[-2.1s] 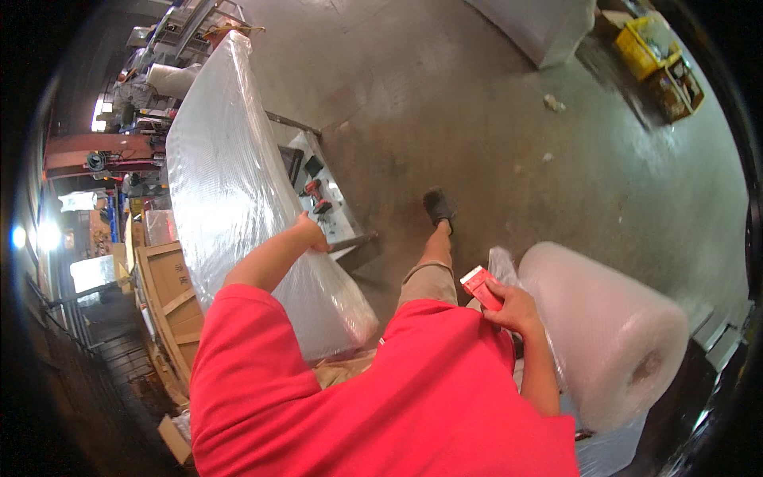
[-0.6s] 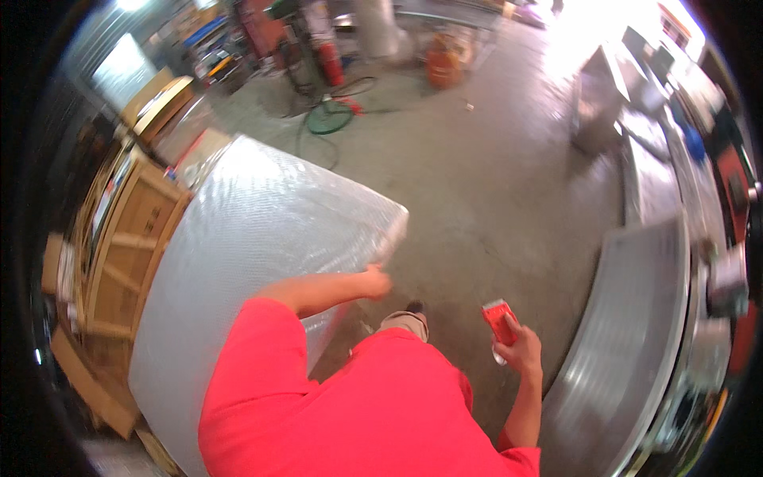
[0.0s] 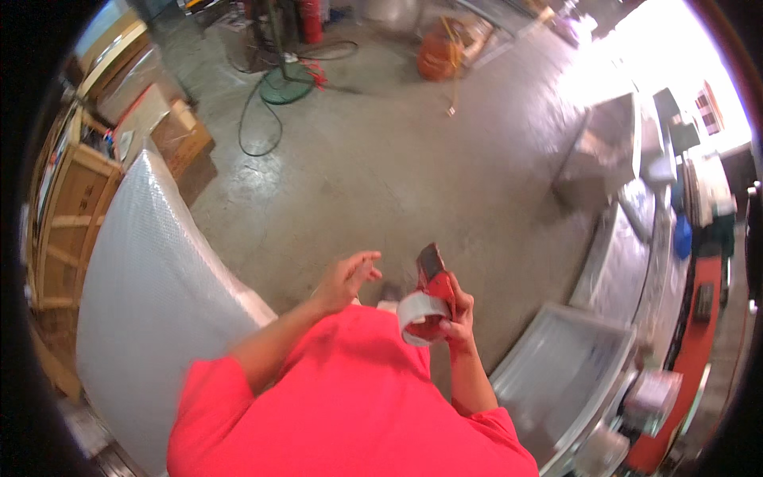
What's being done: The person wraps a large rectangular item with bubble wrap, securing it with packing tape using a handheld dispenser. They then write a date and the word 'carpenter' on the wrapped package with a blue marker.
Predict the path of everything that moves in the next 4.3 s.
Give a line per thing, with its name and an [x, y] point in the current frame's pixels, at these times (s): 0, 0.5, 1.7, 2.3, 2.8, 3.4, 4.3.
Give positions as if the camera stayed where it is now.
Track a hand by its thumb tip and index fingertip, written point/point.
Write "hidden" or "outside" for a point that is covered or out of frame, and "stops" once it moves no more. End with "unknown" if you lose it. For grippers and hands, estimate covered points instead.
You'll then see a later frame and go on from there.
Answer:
red packing tape dispenser: [430, 298] [353, 124] [105, 169] [111, 254] stops
bubble wrap sheet around a large panel: [149, 298] [149, 298] [149, 298] [149, 298] [143, 319] [131, 320] [163, 329]
left hand: [370, 260]/[378, 254] [296, 144]/[298, 138] [159, 196]/[150, 214] [152, 158]/[168, 159] [170, 147]/[174, 150] [169, 158]/[173, 160] [148, 187]/[150, 198]
right hand: [441, 323]/[440, 268] [383, 121]/[356, 133] [120, 150]/[107, 167] [118, 232]/[115, 241] [146, 200]/[153, 198] [145, 176]/[155, 177] [148, 201]/[151, 201]

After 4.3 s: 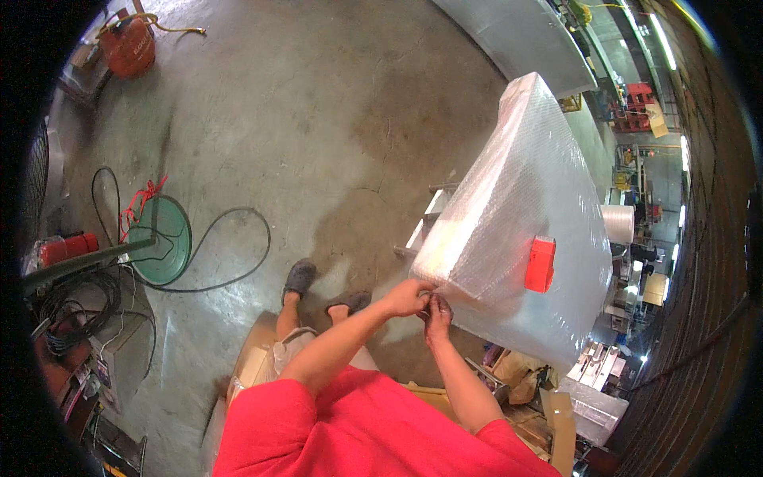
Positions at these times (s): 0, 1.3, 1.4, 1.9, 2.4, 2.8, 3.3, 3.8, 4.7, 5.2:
red packing tape dispenser: [540, 264] [540, 264] [540, 264] [538, 259] [454, 295] [423, 311] [374, 308] [381, 268] [393, 318] [494, 383]
bubble wrap sheet around a large panel: [531, 215] [519, 226] [522, 232] [518, 230] [505, 234] [490, 232] [469, 228] [460, 206] [482, 204] [517, 234]
left hand: [424, 300]/[432, 291] [411, 285]/[403, 278] [407, 280]/[399, 277] [402, 277]/[384, 265] [399, 278]/[380, 269] [395, 273]/[376, 263] [393, 271]/[385, 248] [387, 250]/[381, 257] [393, 232]/[386, 232] [454, 319]/[445, 313]
right hand: [433, 296]/[427, 297] [396, 281]/[392, 279] [392, 283]/[389, 283] [524, 263]/[542, 257] [426, 310]/[471, 294] [396, 324]/[437, 312] [353, 319]/[387, 309] [361, 273]/[396, 266] [380, 326]/[398, 315] [488, 380]/[498, 384]

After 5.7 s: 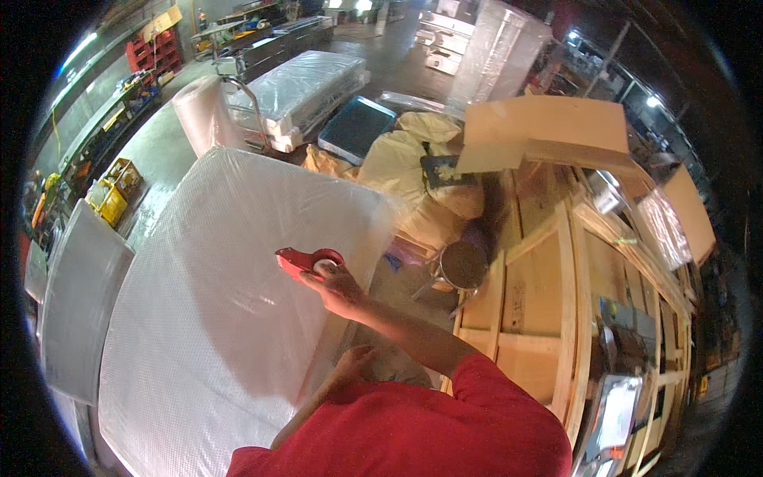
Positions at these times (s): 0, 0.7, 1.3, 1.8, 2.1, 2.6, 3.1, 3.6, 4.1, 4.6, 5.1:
red packing tape dispenser: [308, 264] [298, 249] stops
bubble wrap sheet around a large panel: [227, 298] [227, 298] [227, 298] [261, 262] [271, 255] [287, 234] [295, 224] [290, 224] [280, 231] [292, 218] [281, 233]
left hand: [376, 356]/[375, 350] [524, 110]/[493, 72] [496, 116]/[472, 92] [385, 258]/[392, 267] [386, 258]/[389, 259] [385, 255]/[388, 261] [396, 229]/[377, 232] [397, 249]/[387, 234] [386, 249]/[385, 239] [397, 239]/[396, 228] [389, 240]/[389, 233]
right hand: [322, 287]/[302, 270] [464, 8]/outside [456, 15]/outside [410, 237]/[389, 221] [388, 279]/[374, 281] [387, 247]/[377, 243] [385, 270]/[379, 266] [380, 263]/[367, 249] [380, 241]/[375, 242] [379, 249]/[372, 235] [376, 264]/[375, 270]

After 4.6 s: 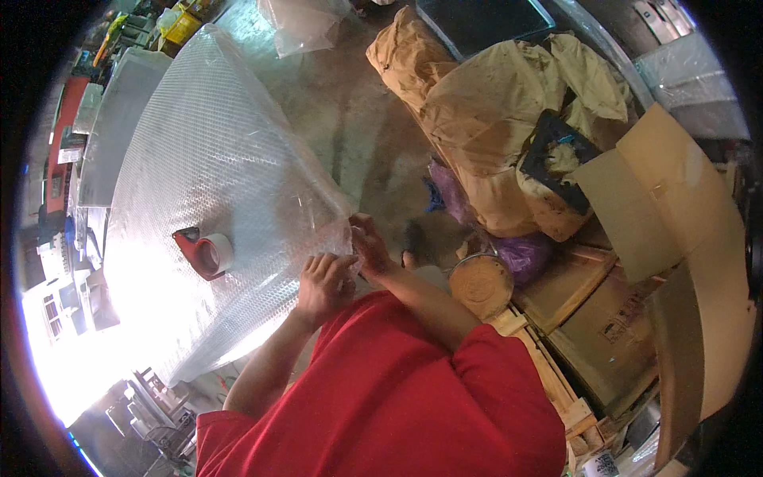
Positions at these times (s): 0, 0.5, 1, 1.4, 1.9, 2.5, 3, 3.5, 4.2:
red packing tape dispenser: [202, 254] [202, 254] [202, 254] [202, 254] [202, 254] [202, 254] [202, 254] [210, 239] [374, 253]
bubble wrap sheet around a large panel: [209, 203] [206, 203] [207, 205] [204, 203] [209, 208] [211, 209] [211, 213] [215, 200] [227, 201]
left hand: [345, 274]/[352, 261] [342, 263]/[349, 251] [345, 264]/[354, 247] [345, 264]/[354, 251] [369, 256]/[372, 236] [354, 231]/[363, 217] [384, 219]/[374, 208] [387, 219]/[386, 206] [367, 224]/[363, 215]
right hand: [341, 249]/[340, 228] [349, 245]/[351, 247] [353, 234]/[350, 231] [352, 230]/[353, 236] [361, 222]/[355, 219] [378, 220]/[377, 210] [382, 209]/[388, 191] [222, 261]/[203, 241] [380, 274]/[381, 240]

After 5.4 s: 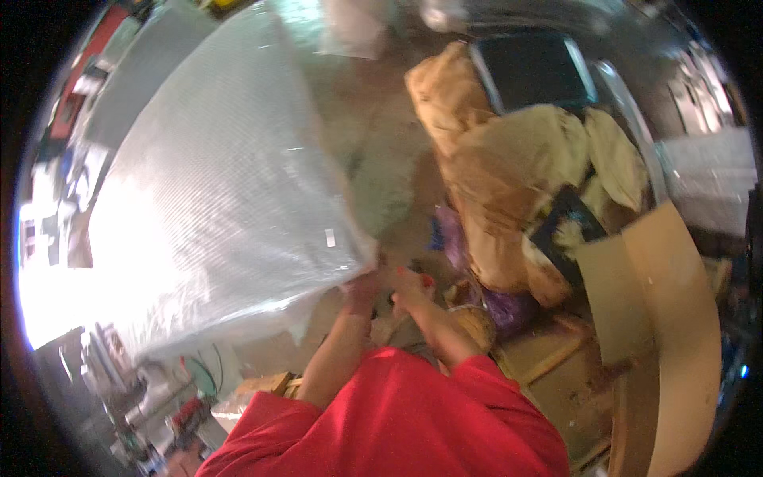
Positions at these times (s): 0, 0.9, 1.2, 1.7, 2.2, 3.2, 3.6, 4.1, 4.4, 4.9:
red packing tape dispenser: [420, 281] [303, 370] [299, 351] [292, 328] [291, 323] [290, 305] [266, 299] [261, 292] [319, 318] [298, 360]
bubble wrap sheet around a large panel: [215, 197] [207, 193] [207, 193] [207, 193] [214, 200] [217, 203] [229, 170] [231, 147] [228, 161] [154, 271]
left hand: [382, 250]/[369, 238] [296, 336]/[306, 338] [260, 280]/[263, 270] [287, 333]/[291, 324] [281, 307]/[281, 288] [278, 322]/[287, 302] [267, 276]/[265, 260] [265, 250]/[272, 236] [265, 266]/[268, 249] [260, 319]/[267, 318]
right hand: [390, 295]/[391, 282] [300, 379]/[309, 364] [295, 360]/[306, 347] [289, 347]/[303, 322] [286, 339]/[295, 319] [273, 318]/[279, 294] [263, 315]/[266, 294] [256, 293]/[259, 294] [301, 321]/[311, 316] [289, 365]/[314, 357]

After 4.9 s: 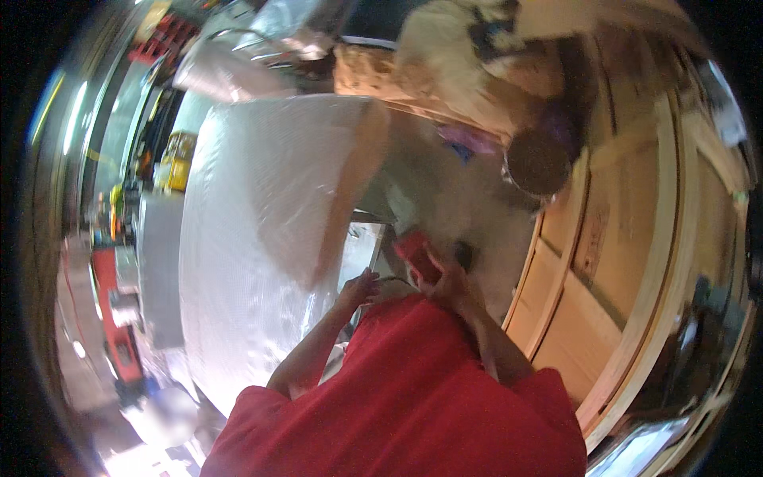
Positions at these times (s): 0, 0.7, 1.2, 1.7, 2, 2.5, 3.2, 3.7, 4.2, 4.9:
red packing tape dispenser: [418, 258] [356, 386] [360, 353] [379, 350] [355, 343] [370, 342] [363, 414] [330, 433] [356, 411] [333, 402]
bubble wrap sheet around a large panel: [262, 227] [262, 227] [262, 227] [276, 295] [282, 283] [274, 281] [279, 302] [279, 302] [279, 302] [283, 316]
left hand: [367, 270]/[378, 277] [334, 365]/[341, 364] [326, 370]/[322, 363] [355, 348]/[353, 336] [361, 355]/[355, 343] [343, 343]/[337, 330] [346, 393]/[362, 388] [287, 404]/[290, 402] [346, 421]/[348, 418] [313, 417]/[315, 405]
right hand: [417, 277]/[428, 240] [371, 398]/[352, 380] [374, 367]/[356, 348] [392, 365]/[379, 346] [362, 355]/[354, 339] [357, 356]/[353, 343] [375, 426]/[359, 410] [344, 442]/[326, 432] [368, 423]/[354, 407] [332, 408]/[327, 393]

